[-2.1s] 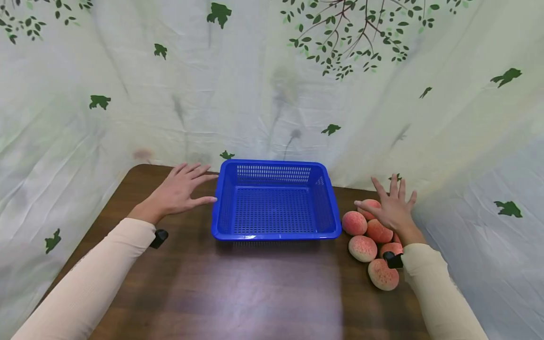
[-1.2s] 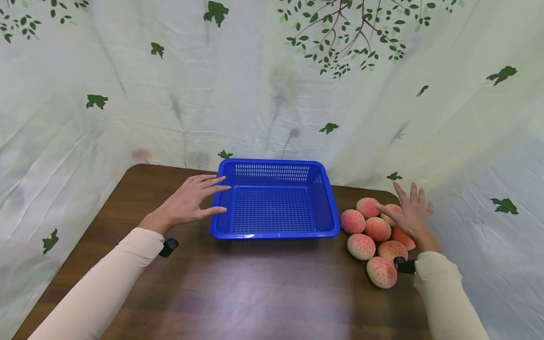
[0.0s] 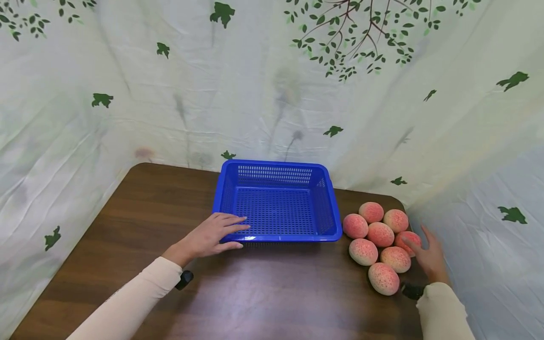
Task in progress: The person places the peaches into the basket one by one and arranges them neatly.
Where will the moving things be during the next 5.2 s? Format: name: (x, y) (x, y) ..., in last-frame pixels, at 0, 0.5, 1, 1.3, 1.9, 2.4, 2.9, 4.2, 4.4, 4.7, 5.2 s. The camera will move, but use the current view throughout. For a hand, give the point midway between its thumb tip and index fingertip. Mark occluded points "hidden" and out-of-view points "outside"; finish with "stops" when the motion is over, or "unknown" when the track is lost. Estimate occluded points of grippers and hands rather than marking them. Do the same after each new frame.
reddish pink peach: (407, 243) (407, 243) (408, 243) (408, 243) (410, 244) (419, 237) (416, 218) (328, 177) (315, 176) (297, 175) (271, 181)
right hand: (406, 231) (407, 237) (405, 239) (403, 238) (403, 238) (416, 232) (411, 211) (324, 171) (310, 171) (292, 170) (266, 176)

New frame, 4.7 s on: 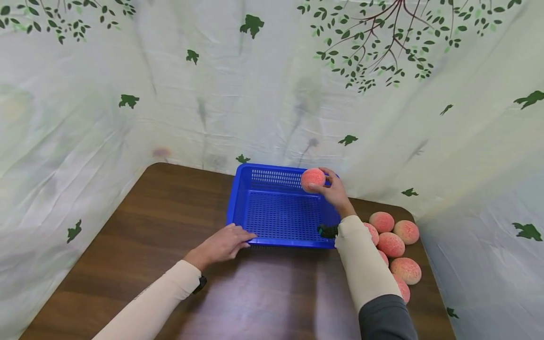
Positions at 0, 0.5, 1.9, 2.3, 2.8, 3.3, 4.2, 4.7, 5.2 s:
reddish pink peach: (313, 180) (287, 185) (255, 192) stops
right hand: (306, 176) (281, 180) (251, 189) (256, 187) (274, 181) (305, 181) (372, 202) (397, 229) (403, 252)

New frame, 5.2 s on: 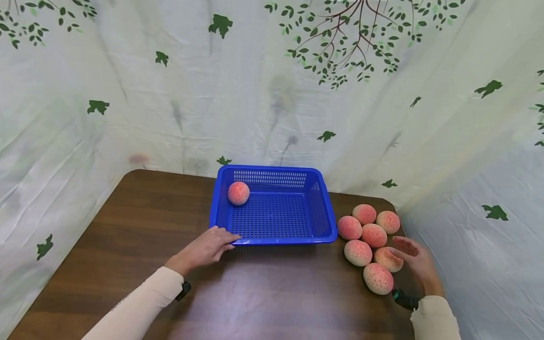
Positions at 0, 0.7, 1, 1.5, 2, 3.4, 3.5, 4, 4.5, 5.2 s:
pink and cream peach: (388, 259) (389, 259) (389, 260) (394, 258) (398, 250) (366, 206) (358, 200) (326, 188) (297, 185) (271, 192)
right hand: (384, 242) (382, 252) (382, 253) (388, 251) (393, 245) (361, 198) (353, 194) (319, 182) (290, 181) (263, 186)

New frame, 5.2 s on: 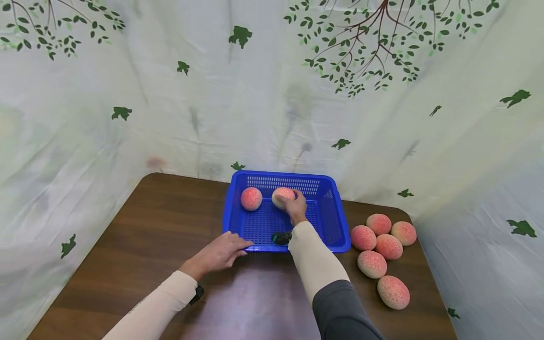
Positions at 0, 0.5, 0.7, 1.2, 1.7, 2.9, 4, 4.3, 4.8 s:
pink and cream peach: (284, 198) (279, 201) stops
right hand: (276, 192) (271, 194) (270, 194) (268, 195) (270, 195) (307, 189) (364, 224) (379, 238) (388, 257)

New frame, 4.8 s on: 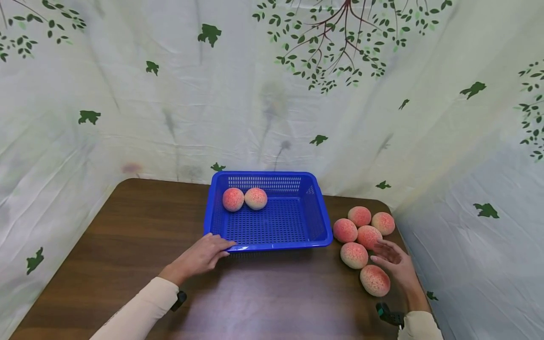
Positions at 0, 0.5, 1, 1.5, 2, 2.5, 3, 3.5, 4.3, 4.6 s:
pink and cream peach: (375, 280) (375, 280) (375, 280) (376, 280) (382, 273) (382, 256) (370, 233) (358, 216) (327, 198) (317, 194)
right hand: (367, 249) (367, 266) (363, 271) (364, 270) (372, 263) (374, 246) (363, 224) (350, 209) (318, 190) (308, 187)

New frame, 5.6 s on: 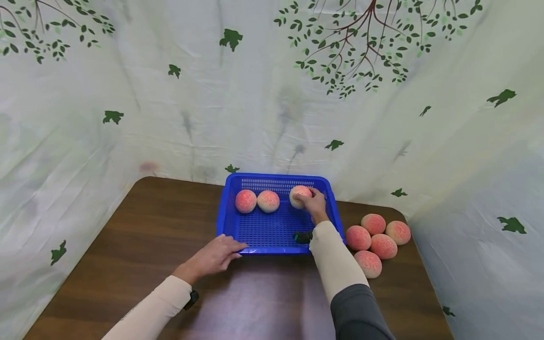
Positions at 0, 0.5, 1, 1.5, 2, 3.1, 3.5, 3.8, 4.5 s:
pink and cream peach: (301, 196) (293, 202) stops
right hand: (293, 191) (286, 196) (281, 197) (282, 197) (290, 190) (326, 197) (343, 205) (355, 214) (366, 238)

